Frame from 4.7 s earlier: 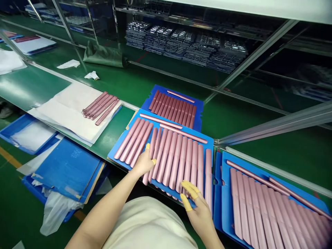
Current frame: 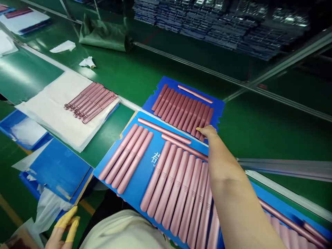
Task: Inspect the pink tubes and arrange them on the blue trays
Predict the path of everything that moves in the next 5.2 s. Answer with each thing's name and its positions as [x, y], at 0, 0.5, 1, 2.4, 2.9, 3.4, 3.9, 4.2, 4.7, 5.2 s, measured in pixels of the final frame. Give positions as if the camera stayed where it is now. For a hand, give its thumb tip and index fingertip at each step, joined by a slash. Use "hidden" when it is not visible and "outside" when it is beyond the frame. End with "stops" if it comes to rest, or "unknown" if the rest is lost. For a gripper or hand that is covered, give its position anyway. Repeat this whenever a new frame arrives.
light blue tray of pink tubes: [169, 180] [169, 180] [169, 180] [169, 180] [169, 180] [169, 180] [169, 180] [169, 180] [169, 180] [159, 172]
pair of pink tubes: hidden hidden hidden hidden hidden [129, 206] [136, 182] [135, 183] [134, 187] [145, 189]

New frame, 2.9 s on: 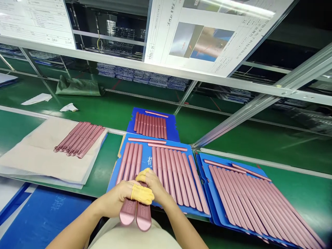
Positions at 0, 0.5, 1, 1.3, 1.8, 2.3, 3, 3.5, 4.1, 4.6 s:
pair of pink tubes: [137, 204] [151, 181] [148, 171] [148, 172] [148, 172] [154, 168] stops
left hand: [142, 206]/[154, 202] [145, 166]/[142, 155] [140, 189]/[146, 177] [141, 198]/[145, 181] [142, 198]/[145, 180] [118, 158]/[119, 155] [124, 157]/[121, 156] [121, 163]/[117, 163] [113, 172]/[107, 170] [112, 172]/[105, 171]
right hand: [138, 184]/[135, 183] [147, 189]/[152, 175] [147, 180]/[150, 168] [147, 181]/[148, 170] [151, 180]/[148, 172] [204, 186]/[205, 185] [202, 188]/[203, 189] [205, 191]/[209, 192] [206, 189]/[208, 192] [207, 189]/[209, 191]

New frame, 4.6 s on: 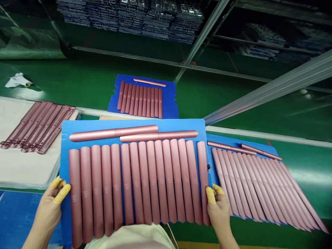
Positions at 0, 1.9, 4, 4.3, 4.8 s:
pair of pink tubes: [136, 135] [136, 135] [120, 224] [128, 232] outside
left hand: [70, 182]/[64, 178] [77, 174]/[72, 172] [92, 221]/[93, 228] outside/[44, 245] unknown
right hand: [207, 186]/[208, 185] [209, 190]/[211, 187] [134, 234]/[128, 204] outside/[125, 225] outside

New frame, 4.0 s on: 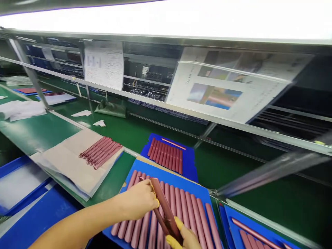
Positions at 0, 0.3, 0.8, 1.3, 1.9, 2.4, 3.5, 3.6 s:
light blue tray of pink tubes: [167, 206] [167, 206] [167, 206] [167, 206] [167, 206] [167, 206] [168, 215] [167, 214]
pair of pink tubes: [164, 212] [165, 225] [148, 240] [144, 241] [161, 178] [162, 174] [167, 177] [167, 177]
left hand: [151, 203]/[151, 207] [155, 210]/[158, 182] outside outside [135, 174]/[132, 168] [116, 192]/[114, 191] [121, 188]/[121, 184] [124, 185]/[124, 182]
right hand: [167, 235]/[162, 216] [164, 242]/[159, 233] [146, 239]/[143, 245] [144, 234]/[142, 239] [172, 196]/[169, 193] [169, 180]/[169, 178] [225, 232]/[223, 229] outside

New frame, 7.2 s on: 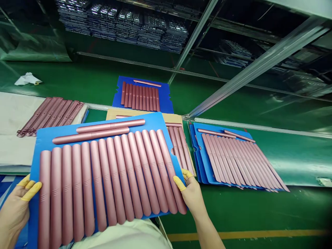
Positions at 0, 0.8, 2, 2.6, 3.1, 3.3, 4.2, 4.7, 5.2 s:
light blue tray of pink tubes: [110, 177] [114, 181] [130, 168] [134, 166] [132, 160] stops
pink tube: [78, 188] [78, 188] [78, 188] [106, 158] [108, 158] [109, 156] [98, 168] [95, 168] hidden
left hand: [48, 185]/[37, 175] [45, 181]/[36, 171] [85, 147]/[82, 144] [115, 136]/[115, 130] [119, 138]/[118, 138] [120, 138]/[119, 136] [111, 137]/[115, 127] [102, 135]/[108, 128] [83, 88]/[91, 86]
right hand: [174, 175]/[176, 170] [179, 185]/[183, 180] [187, 188]/[191, 188] [181, 182]/[184, 181] [179, 171]/[182, 165] [130, 173]/[133, 156] [97, 185]/[103, 177] [90, 186]/[100, 178] [100, 162]/[99, 134]

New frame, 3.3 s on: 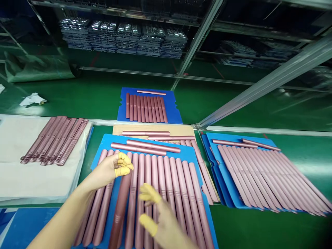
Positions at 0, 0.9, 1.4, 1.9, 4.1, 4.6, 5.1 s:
pink tube: [120, 205] [114, 235] [111, 240] hidden [53, 147] [61, 145] [61, 145]
pink tube: [164, 110] [164, 110] [164, 110] [164, 110] [164, 110] [165, 110] [166, 103]
left hand: [131, 169]/[129, 166] [124, 187]/[126, 166] [112, 187]/[118, 168] [86, 159]/[97, 140] [54, 143]/[55, 139] unknown
right hand: [146, 216]/[146, 189] outside/[114, 234] outside/[111, 237] outside/[110, 197] [168, 145]/[167, 139] [163, 119]/[166, 118] [162, 111]/[163, 115]

